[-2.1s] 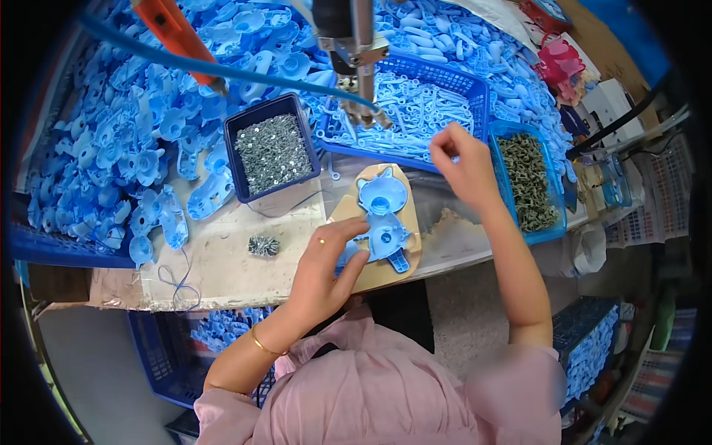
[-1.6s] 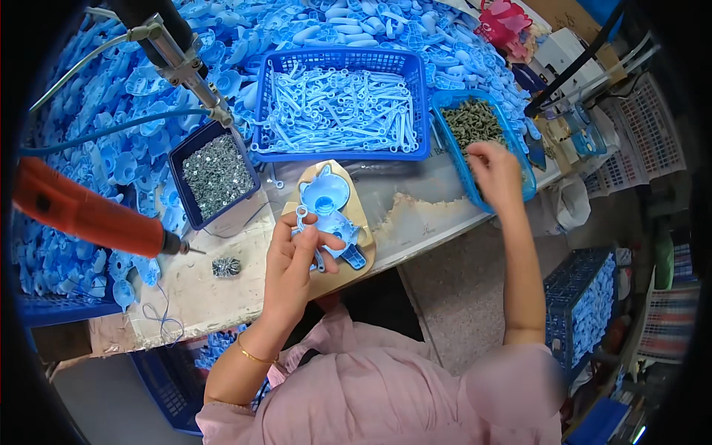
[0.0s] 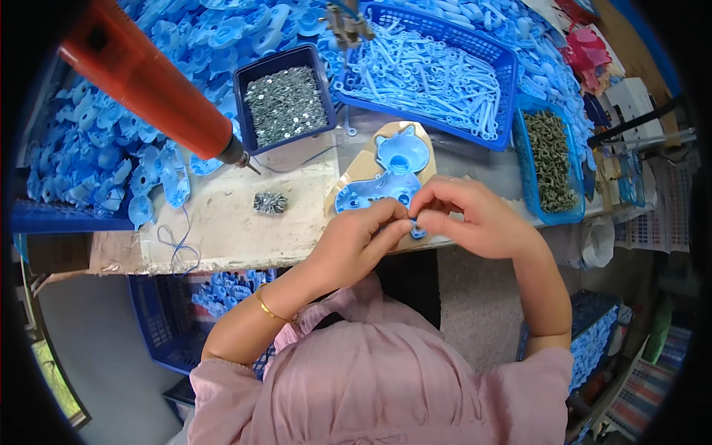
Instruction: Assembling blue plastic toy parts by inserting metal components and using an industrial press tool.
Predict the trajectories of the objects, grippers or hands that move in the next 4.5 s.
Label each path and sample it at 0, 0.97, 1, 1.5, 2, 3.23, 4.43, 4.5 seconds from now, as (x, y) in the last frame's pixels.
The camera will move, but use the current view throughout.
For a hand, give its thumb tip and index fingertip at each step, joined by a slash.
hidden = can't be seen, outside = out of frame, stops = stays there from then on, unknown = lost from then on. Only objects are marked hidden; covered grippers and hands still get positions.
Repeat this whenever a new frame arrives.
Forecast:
orange electric screwdriver: (156, 89) (156, 89) (156, 89) (156, 89) (145, 42) (376, 28) (378, 94) (379, 96)
blue plastic rod with ring ends: (407, 222) (386, 203) (386, 202) (387, 204) hidden (378, 200) hidden hidden
small olive-gray insert: (414, 221) hidden hidden hidden hidden (404, 195) stops
left hand: (411, 234)/(403, 229) (367, 209)/(364, 197) (367, 209)/(363, 199) (368, 205)/(362, 202) (311, 185)/(305, 176) (345, 176)/(337, 166) (374, 218)/(361, 171) (374, 217)/(360, 172)
right hand: (422, 227)/(418, 223) (413, 201)/(408, 191) (413, 198)/(409, 188) (415, 194)/(413, 185) (113, 87)/(138, 32) (296, 84)/(304, 62) (327, 143)/(332, 127) (328, 145)/(332, 135)

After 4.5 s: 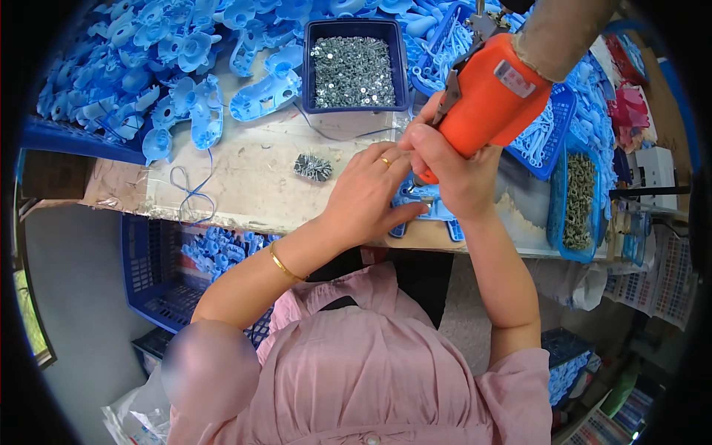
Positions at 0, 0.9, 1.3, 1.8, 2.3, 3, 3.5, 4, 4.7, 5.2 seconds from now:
orange electric screwdriver: (492, 100) outside stops
black pneumatic tool with hoses: (484, 24) (491, 0) (561, 98) (558, 153) (569, 40) outside stops
blue cat-shaped toy shell: (428, 198) (428, 198) (428, 198) (428, 198) (451, 210) hidden hidden hidden hidden hidden
blue toy leg piece: (455, 229) (455, 229) (455, 229) (455, 229) (444, 265) hidden hidden hidden hidden hidden
blue toy leg piece: hidden hidden hidden hidden hidden (593, 133) (523, 202) (491, 224) (413, 199) (422, 203)
blue toy leg piece: hidden hidden hidden hidden hidden hidden hidden hidden (507, 128) (428, 195)
left hand: (418, 209)/(418, 161) (422, 227)/(432, 212) (436, 227)/(443, 209) (433, 225)/(443, 209) (417, 246)/(428, 232) (319, 289)/(331, 258) (468, 222)/(508, 203) (427, 231)/(454, 219) (352, 212)/(377, 203) (370, 224)/(390, 212)

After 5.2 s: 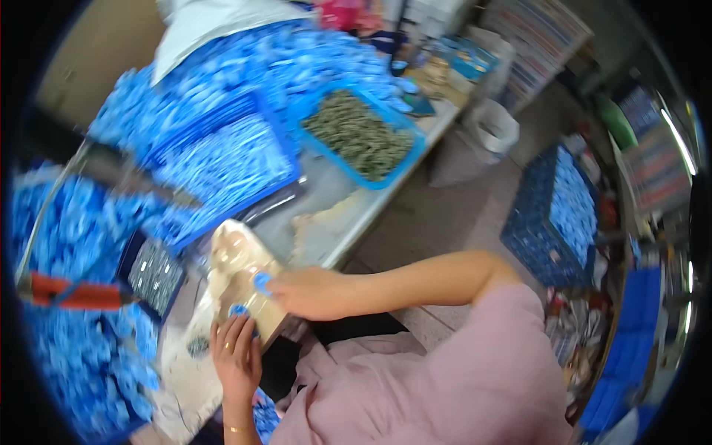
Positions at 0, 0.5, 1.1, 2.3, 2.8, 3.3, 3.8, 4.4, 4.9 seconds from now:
blue cat-shaped toy shell: (145, 330) (145, 330) (145, 340) (252, 283) (254, 276) stops
blue toy leg piece: (238, 313) (241, 335) stops
blue toy leg piece: (264, 283) (277, 285) (276, 285) (283, 291) stops
blue plastic rod with ring ends: hidden hidden hidden hidden (265, 165) (259, 307) (249, 300) (252, 296) (256, 302)
small olive-gray insert: hidden hidden hidden hidden hidden hidden (352, 138) (254, 285) (253, 295)
left hand: (252, 341)/(251, 323) (183, 349)/(171, 339) (162, 374)/(154, 371) (261, 329)/(225, 300) (262, 317)/(234, 288) (261, 296)/(270, 283) (255, 299)/(264, 291) (267, 292)/(260, 289) (269, 300)/(260, 299)
right hand: (288, 305)/(285, 297) (293, 277)/(283, 275) (284, 281)/(277, 281) (262, 274)/(248, 272) (277, 161)/(274, 156) (327, 163)/(318, 153) (348, 126)/(350, 128) (273, 270)/(267, 276) (272, 279)/(268, 284)

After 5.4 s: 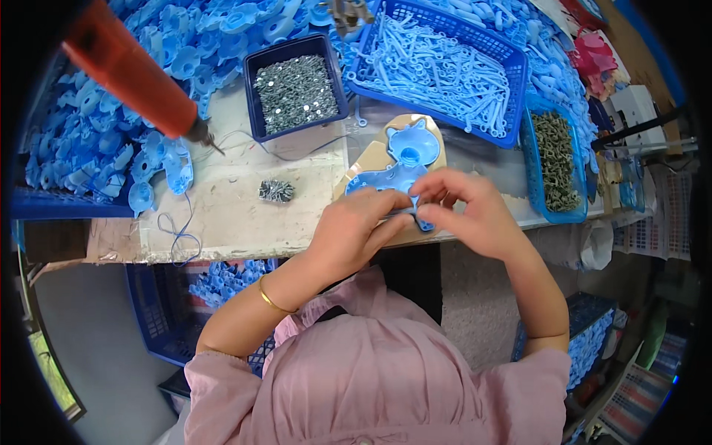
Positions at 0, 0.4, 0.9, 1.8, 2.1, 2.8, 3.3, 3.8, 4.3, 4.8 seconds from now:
orange electric screwdriver: (133, 76) (133, 76) (133, 76) outside outside (398, 15) (414, 31) (415, 80) (428, 100) (281, 28)
blue plastic rod with ring ends: (402, 211) (390, 192) (395, 191) (380, 192) (380, 192) (380, 192) (380, 192) hidden hidden hidden
small olive-gray insert: (416, 207) hidden hidden (414, 188) stops
left hand: (404, 227)/(403, 207) (375, 205)/(373, 177) (375, 200)/(369, 194) (285, 119)/(278, 121) (298, 115)/(292, 111) (350, 163)/(342, 157) (358, 183)/(352, 174) (380, 216)/(365, 157) (383, 217)/(366, 163) (378, 212)/(354, 166)
right hand: (424, 212)/(417, 196) (419, 189)/(419, 175) (422, 186)/(422, 175) (221, 61)/(229, 27) (268, 60)/(279, 36) (301, 75)/(292, 45) (313, 102)/(308, 91) (343, 144)/(338, 108) (353, 148)/(357, 135) (213, 95)/(235, 21)

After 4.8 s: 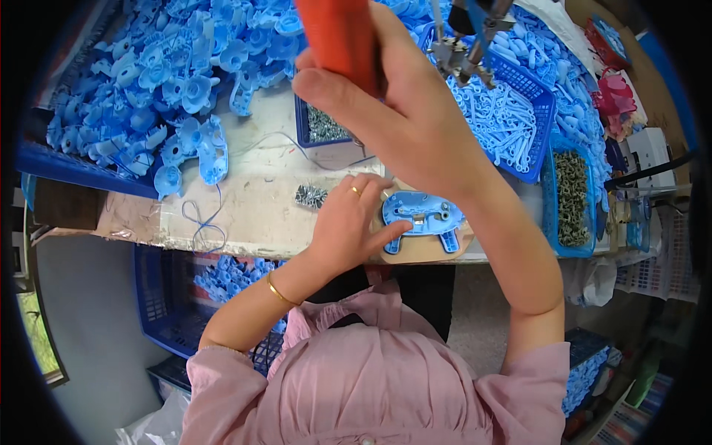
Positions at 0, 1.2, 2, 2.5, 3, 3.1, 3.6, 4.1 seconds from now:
orange electric screwdriver: (339, 39) outside stops
black pneumatic tool with hoses: (476, 33) (531, 155) outside stops
blue cat-shaped toy shell: (424, 211) (424, 211) (327, 277) hidden hidden hidden hidden hidden
blue toy leg piece: (449, 241) (449, 241) (302, 324) hidden hidden hidden hidden hidden
blue toy leg piece: hidden hidden hidden (465, 41) (501, 185) (498, 212) (451, 225) (394, 223)
blue toy leg piece: hidden hidden hidden hidden hidden hidden (497, 61) (534, 69)
left hand: (408, 228)/(392, 182) (430, 237)/(435, 221) (290, 305)/(301, 289) (312, 297)/(308, 261) (448, 253)/(463, 204) (453, 260)/(468, 217) (431, 256)/(445, 227) (383, 254)/(397, 233)
right hand: (299, 95)/(320, 27) (538, 109)/(538, 51) (552, 16)/(544, 18) (468, 47)/(477, 45) (514, 193)/(498, 172) (497, 232)/(480, 211) (498, 66)/(504, 57) (544, 75)/(542, 68)

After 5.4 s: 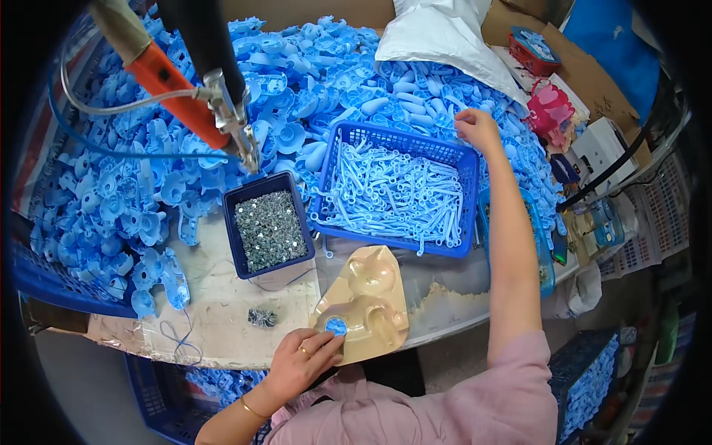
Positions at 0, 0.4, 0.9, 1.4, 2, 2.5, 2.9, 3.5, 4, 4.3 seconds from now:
blue cat-shaped toy shell: (174, 279) (174, 279) (174, 279) (174, 279) (174, 279) (149, 293) (269, 353) (353, 309) stops
blue toy leg piece: (335, 328) (331, 328) (337, 331) (331, 328) (326, 349) stops
blue toy leg piece: hidden hidden hidden (399, 253) (382, 327) (378, 329) (372, 336) hidden hidden hidden
thin blue string: hidden hidden hidden hidden (226, 275) (216, 298) (206, 321) (262, 331) (297, 335) (210, 356)
left hand: (333, 358)/(338, 340) (332, 357)/(338, 336) (334, 358)/(338, 340) (335, 359)/(338, 337) (299, 340)/(298, 327) (172, 315)/(167, 310) (271, 388)/(269, 379) (319, 326)/(325, 302) (289, 346)/(295, 340) (223, 404)/(223, 388)
right hand: (448, 127)/(450, 121) (465, 133)/(466, 125) (383, 112)/(391, 118) (410, 243)/(406, 232) (383, 320)/(369, 309) (368, 319)/(362, 311) (367, 317)/(362, 312) (381, 333)/(367, 326) stops

